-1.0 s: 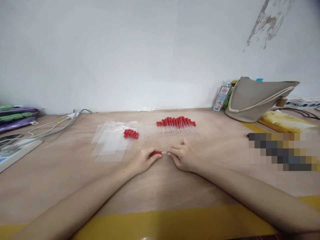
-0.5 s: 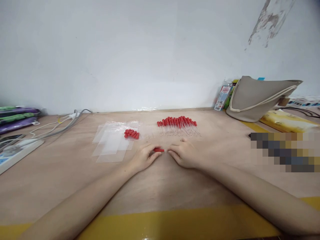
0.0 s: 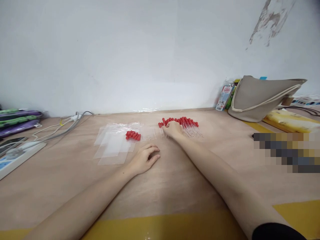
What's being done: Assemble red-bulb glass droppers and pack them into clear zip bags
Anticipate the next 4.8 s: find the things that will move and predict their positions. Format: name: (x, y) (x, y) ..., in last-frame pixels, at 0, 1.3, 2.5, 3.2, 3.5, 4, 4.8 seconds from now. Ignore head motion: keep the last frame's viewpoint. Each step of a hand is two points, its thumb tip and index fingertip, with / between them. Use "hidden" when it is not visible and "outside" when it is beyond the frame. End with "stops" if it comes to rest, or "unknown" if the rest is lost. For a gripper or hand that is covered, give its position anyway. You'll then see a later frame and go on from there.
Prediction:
red rubber bulb: hidden hidden (148, 137) (160, 148) (161, 152) (160, 155) (163, 145)
clear glass dropper tube: hidden hidden (176, 139) (170, 149) (170, 152) (170, 155) (171, 147)
left hand: (159, 155)/(161, 152) (142, 140)/(144, 138) (145, 139)/(149, 137) (162, 150)/(165, 149) (163, 154)/(166, 153) (165, 157)/(166, 156) (160, 155)/(161, 145)
right hand: (164, 126)/(166, 129) (160, 130)/(162, 132) (184, 144)/(179, 141) (177, 152)/(173, 150) (177, 153)/(172, 152) (174, 155)/(171, 156) (173, 148)/(174, 153)

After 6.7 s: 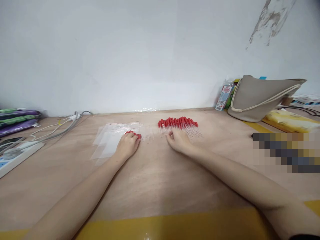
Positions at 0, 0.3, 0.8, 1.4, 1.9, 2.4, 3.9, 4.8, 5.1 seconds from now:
red rubber bulb: hidden (141, 134) (156, 150) (159, 149) (159, 154) (158, 156) hidden hidden hidden
clear glass dropper tube: (167, 134) (178, 139) (170, 147) (168, 149) (168, 153) (167, 155) hidden hidden hidden
red rubber bulb: hidden hidden hidden hidden hidden hidden hidden (137, 134) (153, 147)
clear glass dropper tube: hidden hidden hidden hidden hidden hidden hidden (169, 137) (175, 142)
left hand: (140, 138)/(138, 140) (141, 138)/(141, 137) (159, 152)/(160, 148) (160, 151)/(162, 151) (162, 155)/(164, 156) (162, 157)/(163, 157) (158, 154)/(162, 150) (137, 137)/(136, 137) (151, 149)/(151, 148)
right hand: (168, 135)/(169, 137) (182, 142)/(182, 143) (178, 148)/(174, 147) (174, 151)/(172, 152) (175, 152)/(172, 153) (171, 154)/(172, 158) (160, 128)/(163, 130) (170, 138)/(170, 139) (183, 146)/(178, 144)

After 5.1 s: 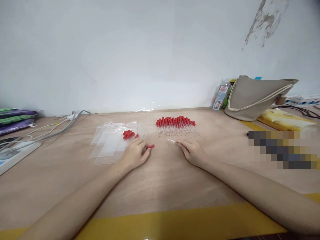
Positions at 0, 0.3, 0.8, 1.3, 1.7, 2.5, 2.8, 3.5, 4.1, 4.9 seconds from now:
red rubber bulb: (151, 147) (153, 148) (156, 146) (157, 149) (157, 152) (159, 151) (159, 152) (175, 124) hidden hidden
clear glass dropper tube: (173, 141) (168, 144) (165, 147) (166, 149) (166, 152) (165, 151) (165, 151) (179, 127) hidden hidden
left hand: (149, 148)/(149, 148) (154, 149)/(156, 148) (157, 148)/(159, 147) (158, 150)/(160, 150) (160, 154)/(161, 153) (159, 151)/(160, 153) (159, 151)/(159, 154) (157, 154)/(160, 149) (157, 155)/(160, 150) (138, 138)/(136, 138)
right hand: (181, 145)/(175, 143) (175, 147)/(172, 147) (172, 149)/(170, 149) (172, 149)/(169, 150) (171, 151)/(169, 152) (172, 150)/(167, 151) (175, 150)/(167, 151) (177, 126)/(178, 131) (173, 124)/(177, 128) (149, 131)/(151, 133)

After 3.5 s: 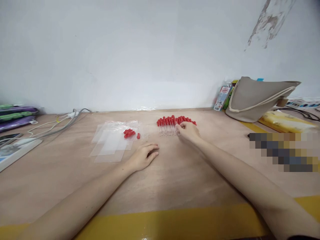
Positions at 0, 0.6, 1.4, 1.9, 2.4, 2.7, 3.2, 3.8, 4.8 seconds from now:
red rubber bulb: (138, 136) (138, 136) (137, 135) (149, 147) (153, 148) (155, 147) (156, 151) (156, 153) (166, 120)
clear glass dropper tube: hidden hidden hidden (153, 127) (175, 141) (166, 147) (165, 150) (164, 153) hidden
left hand: (157, 153)/(160, 148) (158, 154)/(161, 149) (139, 137)/(137, 137) (145, 149)/(148, 147) (155, 148)/(156, 149) (156, 148)/(158, 148) (158, 152)/(160, 152) (160, 155)/(161, 154) (154, 151)/(156, 149)
right hand: (178, 126)/(179, 130) (174, 124)/(178, 127) (150, 130)/(152, 132) (155, 130)/(156, 131) (182, 144)/(177, 142) (172, 149)/(170, 148) (171, 151)/(166, 151) (169, 152)/(168, 155) (165, 123)/(166, 127)

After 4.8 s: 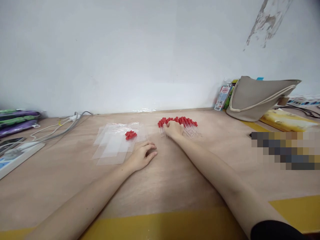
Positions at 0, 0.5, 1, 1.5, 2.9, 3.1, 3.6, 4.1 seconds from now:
red rubber bulb: hidden hidden hidden (139, 134) (156, 146) (156, 145) (156, 146) (157, 152)
clear glass dropper tube: hidden hidden hidden (160, 137) (169, 141) (167, 144) (165, 147) (165, 152)
red rubber bulb: hidden hidden hidden hidden (146, 141) (147, 141) (151, 142) (154, 142)
left hand: (156, 152)/(158, 150) (156, 153)/(158, 150) (138, 137)/(138, 132) (141, 135)/(141, 132) (156, 148)/(160, 146) (156, 147)/(158, 145) (158, 148)/(158, 148) (160, 154)/(161, 154)
right hand: (166, 124)/(167, 128) (159, 126)/(163, 129) (151, 134)/(153, 135) (160, 140)/(163, 143) (176, 143)/(171, 142) (175, 145)/(170, 145) (171, 150)/(170, 150) (171, 151)/(169, 152)

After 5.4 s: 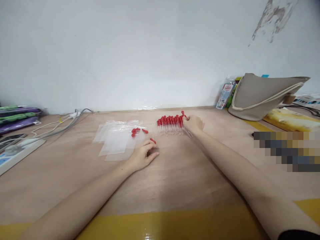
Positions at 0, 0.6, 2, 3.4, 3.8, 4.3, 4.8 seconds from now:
red rubber bulb: (153, 141) (153, 142) (151, 145) (156, 151) (157, 152) (161, 132) (176, 119)
clear glass dropper tube: hidden hidden (170, 142) (165, 149) (165, 151) (169, 136) hidden
left hand: (158, 153)/(160, 149) (155, 146)/(156, 140) (154, 146)/(154, 147) (162, 152)/(162, 152) (162, 154)/(163, 153) (151, 145)/(152, 135) (150, 146)/(151, 140)
right hand: (185, 118)/(185, 124) (165, 126)/(167, 129) (178, 146)/(173, 144) (171, 150)/(168, 150) (168, 150)/(169, 153) (171, 138)/(170, 141) (175, 121)/(177, 125)

